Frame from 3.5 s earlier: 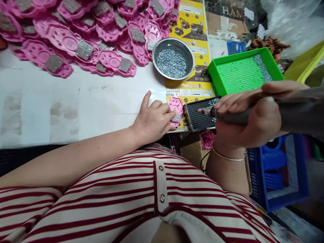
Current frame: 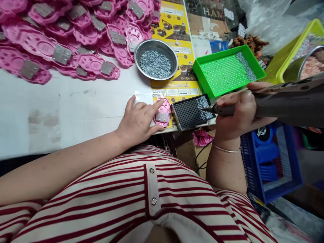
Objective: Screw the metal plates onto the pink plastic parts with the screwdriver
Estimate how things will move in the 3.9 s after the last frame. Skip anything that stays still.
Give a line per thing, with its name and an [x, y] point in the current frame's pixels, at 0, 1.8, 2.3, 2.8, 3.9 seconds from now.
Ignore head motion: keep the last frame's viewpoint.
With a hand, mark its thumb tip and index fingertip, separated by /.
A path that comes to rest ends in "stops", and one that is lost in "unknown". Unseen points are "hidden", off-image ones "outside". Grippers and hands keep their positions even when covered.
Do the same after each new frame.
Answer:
grey electric screwdriver: [276, 104] [200, 94] hidden hidden [200, 90]
left hand: [162, 125]/[163, 99] [161, 122]/[161, 107] [161, 122]/[161, 106] [160, 120]/[158, 106] [156, 121]/[156, 107]
right hand: [243, 90]/[249, 84] [167, 91]/[170, 72] unknown

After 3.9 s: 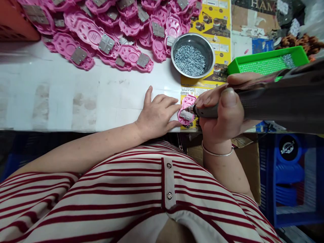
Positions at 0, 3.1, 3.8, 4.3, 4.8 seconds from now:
grey electric screwdriver: [271, 101] outside outside outside outside
black perforated screw tray: [222, 119] [222, 119] [222, 119] [222, 119] [212, 116]
left hand: [182, 122]/[183, 108] [141, 78]/[136, 56] [164, 53]/[161, 36] [206, 127]/[212, 97] [200, 131]/[214, 101]
right hand: [220, 93]/[231, 74] [268, 155]/[265, 148] outside outside [276, 142]/outside

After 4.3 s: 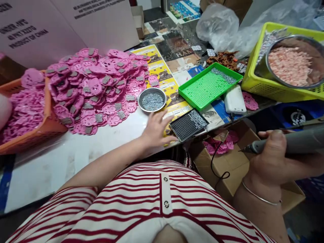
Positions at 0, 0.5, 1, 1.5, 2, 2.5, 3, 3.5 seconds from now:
grey electric screwdriver: [295, 143] [254, 124] [173, 51] stops
black perforated screw tray: [188, 125] [177, 126] [131, 132] [130, 131] [131, 131] [135, 126] [132, 126] [130, 126]
left hand: [176, 136]/[171, 114] [174, 141]/[173, 116] [131, 146]/[126, 124] [132, 149]/[125, 125] [133, 147]/[128, 125] [138, 140]/[131, 119] [138, 140]/[123, 115] [138, 140]/[119, 113]
right hand: [263, 133]/[306, 128] [204, 128]/[233, 125] [138, 114]/[131, 103] [136, 97]/[146, 97] [136, 91]/[149, 98] [137, 86]/[147, 95] [119, 107]/[134, 115] [109, 107]/[123, 120]

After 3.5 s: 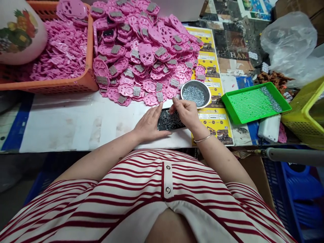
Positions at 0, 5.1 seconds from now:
right hand: [172, 97]/[170, 111] [192, 121]/[184, 118]

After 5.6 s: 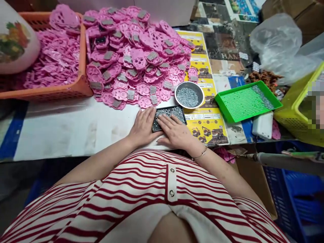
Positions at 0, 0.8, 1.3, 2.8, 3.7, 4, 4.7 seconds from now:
left hand: [161, 131]/[156, 107] [163, 135]/[157, 105] [164, 135]/[157, 106] [164, 138]/[158, 106] stops
right hand: [157, 142]/[157, 120] [156, 140]/[163, 115] [154, 135]/[161, 115] [163, 141]/[173, 117] [164, 132]/[174, 114] [168, 137]/[177, 118] [175, 137]/[174, 125]

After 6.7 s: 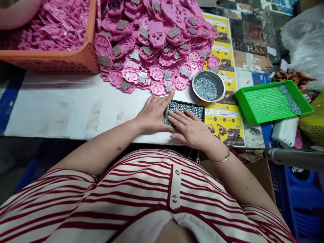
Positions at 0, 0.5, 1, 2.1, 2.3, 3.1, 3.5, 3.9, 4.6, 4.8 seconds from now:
black perforated screw tray: [185, 114] [184, 114] [183, 112] [178, 113] stops
right hand: [171, 136]/[168, 116] [174, 138]/[169, 119] [178, 134]/[180, 111] [171, 111]/[169, 107] [169, 112]/[168, 109] [167, 108]/[168, 103] [166, 115]/[164, 112] [168, 116]/[165, 111] [168, 133]/[165, 116] [178, 130]/[172, 119]

